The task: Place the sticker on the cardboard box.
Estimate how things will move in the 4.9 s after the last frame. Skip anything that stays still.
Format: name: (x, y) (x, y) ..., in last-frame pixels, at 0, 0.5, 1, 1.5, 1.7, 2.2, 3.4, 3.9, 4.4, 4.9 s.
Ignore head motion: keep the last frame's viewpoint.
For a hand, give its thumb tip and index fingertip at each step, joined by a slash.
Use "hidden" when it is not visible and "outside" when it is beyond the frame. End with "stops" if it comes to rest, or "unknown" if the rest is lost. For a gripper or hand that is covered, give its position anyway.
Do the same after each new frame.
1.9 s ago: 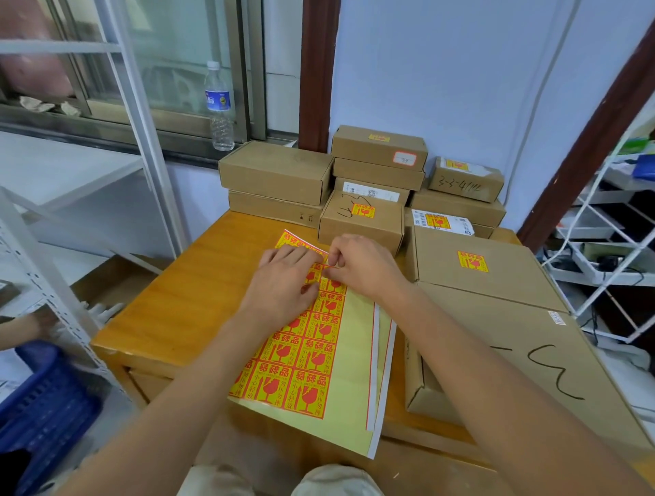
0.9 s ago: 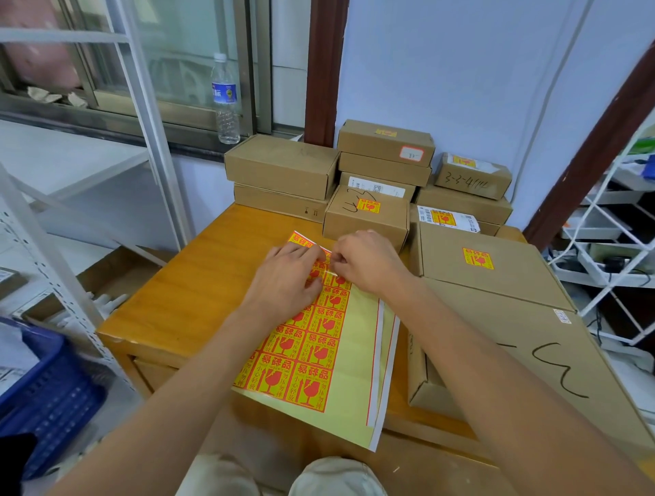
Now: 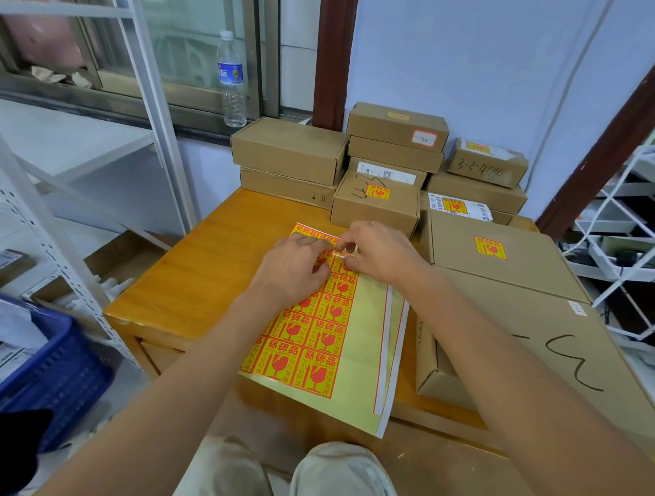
yellow sheet of fragile stickers: (330, 314) (330, 313) (330, 313) (329, 313) (329, 312) (330, 311) (323, 293) stops
red and yellow fragile sticker: (343, 265) (343, 265) (342, 265) (343, 265) (343, 266) (360, 217) (522, 336) (518, 334) (520, 336) (523, 340)
left hand: (328, 259)/(330, 240) (329, 259)/(331, 239) (329, 259)/(330, 240) (329, 260)/(331, 240) (328, 259)/(331, 240) (329, 259)/(332, 243) (471, 299)/(507, 282) (483, 292)/(500, 268) (485, 293)/(504, 290) (507, 320)/(513, 317)
right hand: (340, 255)/(335, 245) (340, 255)/(335, 248) (342, 253)/(342, 251) (340, 256)/(339, 253) (339, 254)/(341, 254) (371, 205)/(369, 209) (521, 331)/(506, 297) (512, 327)/(494, 298) (515, 327)/(518, 308) (528, 344)/(534, 334)

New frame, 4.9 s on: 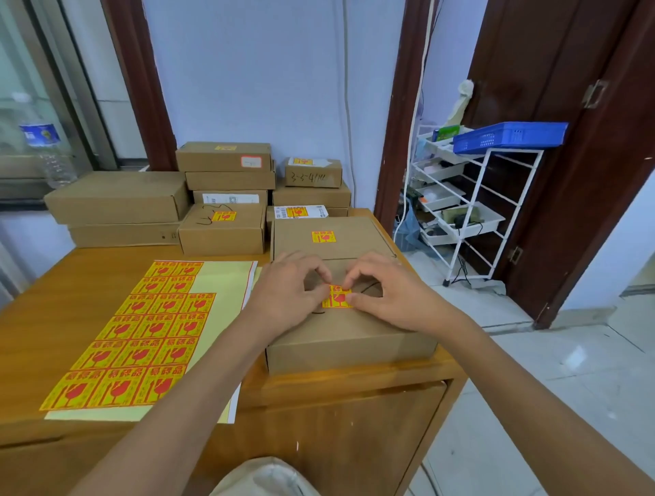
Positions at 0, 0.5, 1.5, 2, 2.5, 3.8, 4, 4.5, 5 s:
cardboard box marked 2-3: (348, 323) (348, 323) (348, 323) (348, 323) (348, 323) (348, 323) (353, 321) (331, 226) (331, 223)
red and yellow fragile sticker: (337, 297) (336, 295) (336, 297) (335, 296) (336, 297) (323, 209) stops
left hand: (328, 286)/(331, 283) (332, 296)/(334, 281) (326, 291)/(325, 284) (335, 297)/(334, 284) (330, 291)/(336, 280) (303, 271)/(275, 249) (345, 332)/(300, 261) (310, 245)/(281, 199) (305, 244)/(281, 231)
right hand: (344, 298)/(344, 289) (348, 296)/(343, 284) (353, 302)/(347, 292) (342, 298)/(343, 290) (348, 292)/(339, 288) (406, 270)/(405, 252) (392, 339)/(403, 283) (358, 243)/(382, 197) (358, 242)/(380, 216)

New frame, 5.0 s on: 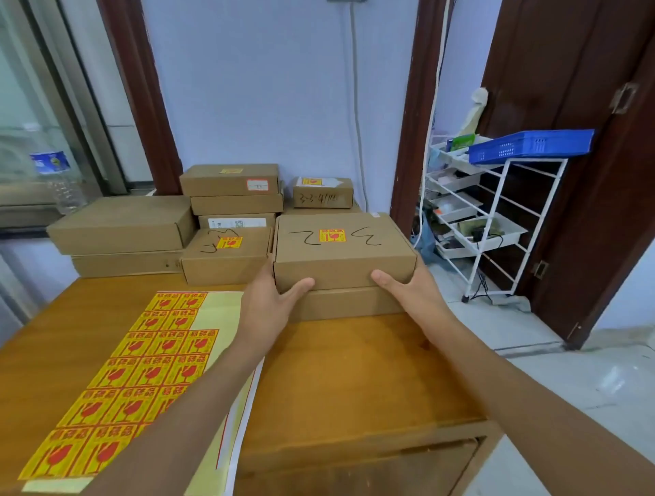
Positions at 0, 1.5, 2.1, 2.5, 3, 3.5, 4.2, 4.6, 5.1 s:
yellow sheet of fragile stickers: (166, 366) (166, 366) (166, 366) (166, 366) (166, 366) (166, 366) (165, 381) (163, 396) (167, 393)
cardboard box with faint writing: (123, 223) (54, 208) (218, 394) (360, 370) (348, 347) stops
left hand: (314, 278)/(289, 261) outside outside/(60, 440) (289, 431)/(260, 417) (179, 407)/(181, 383) (139, 369)/(149, 333) (149, 373)/(144, 333) (153, 372)/(154, 335) (154, 375)/(151, 343)
right hand: (372, 275)/(396, 244) (112, 219)/(128, 208) (329, 472)/(357, 380) (444, 427)/(459, 369) (396, 427)/(409, 360) (193, 337)/(196, 313) (181, 353)/(186, 342) (169, 373)/(162, 348) (169, 374)/(149, 340)

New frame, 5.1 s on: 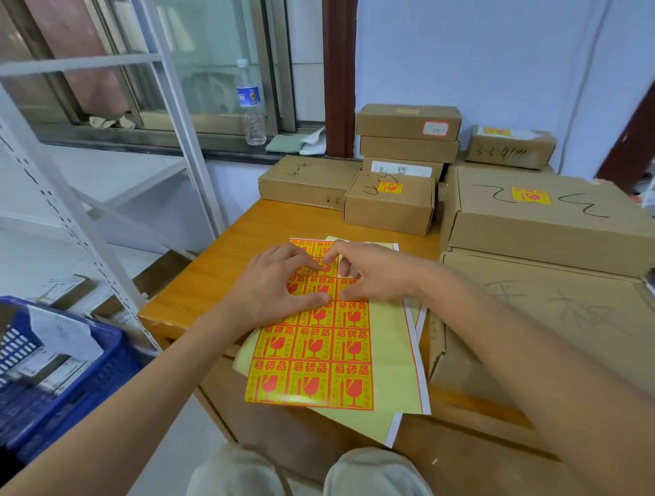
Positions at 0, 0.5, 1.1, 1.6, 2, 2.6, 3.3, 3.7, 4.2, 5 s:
yellow sheet of fragile stickers: (336, 311) (333, 313) (330, 299) (327, 298) (328, 298) (331, 295) (332, 293) (335, 294) (339, 300) (339, 300)
red and yellow fragile sticker: (353, 288) (353, 288) (346, 267) (343, 268) (344, 269) (344, 265) (373, 203) (351, 233) (556, 284) (530, 307)
left hand: (330, 292)/(322, 265) (328, 292)/(321, 261) (314, 268)/(300, 260) (313, 266)/(299, 261) (314, 266)/(301, 262) (313, 266)/(299, 262) (314, 274)/(309, 248) (325, 278)/(317, 250) (370, 250)/(362, 229) (501, 286)/(513, 234)
right hand: (337, 295)/(322, 261) (336, 294)/(333, 266) (330, 272)/(339, 259) (323, 271)/(331, 256) (323, 266)/(331, 260) (324, 260)/(325, 252) (368, 191)/(369, 191) (352, 226)/(347, 219) (566, 257)/(555, 265) (547, 290)/(531, 289)

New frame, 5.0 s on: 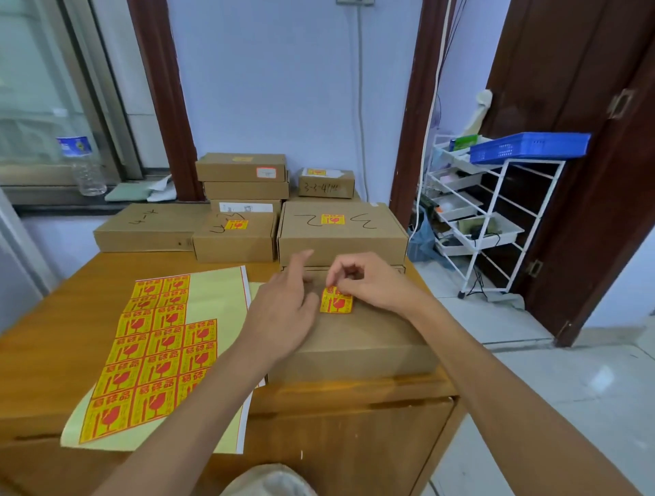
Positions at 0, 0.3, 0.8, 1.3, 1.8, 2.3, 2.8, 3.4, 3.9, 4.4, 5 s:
cardboard box with faint writing: (350, 326) (350, 326) (350, 326) (350, 326) (350, 326) (350, 326) (350, 326) (350, 326) (350, 326) (351, 322) (351, 161)
red and yellow fragile sticker: (337, 301) (335, 299) (337, 299) (336, 299) (334, 301) (334, 300) (337, 301) (335, 302) (333, 302) (332, 189) (332, 189)
left hand: (309, 290)/(310, 249) (310, 290)/(306, 246) (323, 295)/(313, 256) (323, 298)/(325, 266) (328, 299)/(328, 290) (333, 296)/(332, 278) (321, 293)/(330, 284) (329, 297)/(326, 289) (323, 297)/(328, 288) (324, 376)/(291, 288) (312, 179)/(287, 114)
right hand: (343, 286)/(331, 288) (339, 287)/(327, 288) (337, 292)/(324, 290) (348, 274)/(335, 273) (337, 293)/(327, 290) (338, 299)/(333, 300) (349, 296)/(335, 294) (335, 303)/(329, 297) (336, 301)/(329, 295) (410, 382)/(427, 306) (406, 189)/(416, 150)

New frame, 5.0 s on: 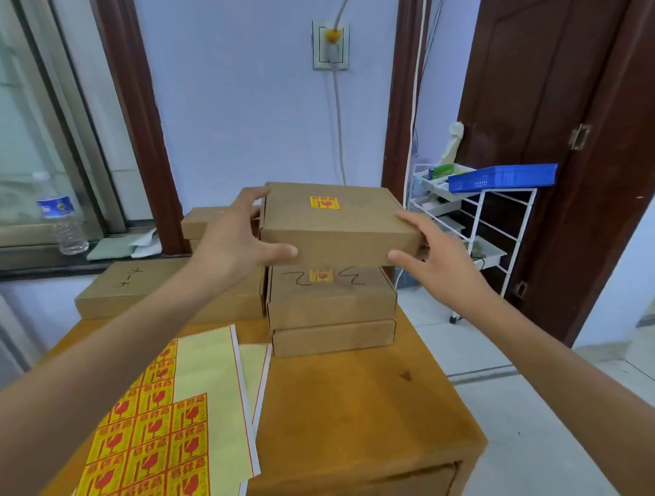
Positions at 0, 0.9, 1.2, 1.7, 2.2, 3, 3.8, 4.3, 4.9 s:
cardboard box with faint writing: (336, 220) (343, 259) stops
cardboard box marked 4-4: (131, 285) (131, 285) (131, 285) (129, 286) (49, 269) (332, 393) (343, 386) stops
left hand: (299, 255)/(271, 190) (144, 286)/(128, 273) (81, 329)/(46, 306) (79, 285)/(69, 301) outside (291, 447)/(264, 404) (152, 424)/(150, 385) (152, 424)/(144, 390) (154, 424)/(144, 390)
right hand: (390, 255)/(398, 215) (190, 323)/(165, 291) (131, 337)/(133, 296) (152, 310)/(149, 286) (103, 314)/(63, 267) (377, 446)/(354, 403) (172, 414)/(175, 377) (170, 400)/(166, 387) (171, 400)/(167, 389)

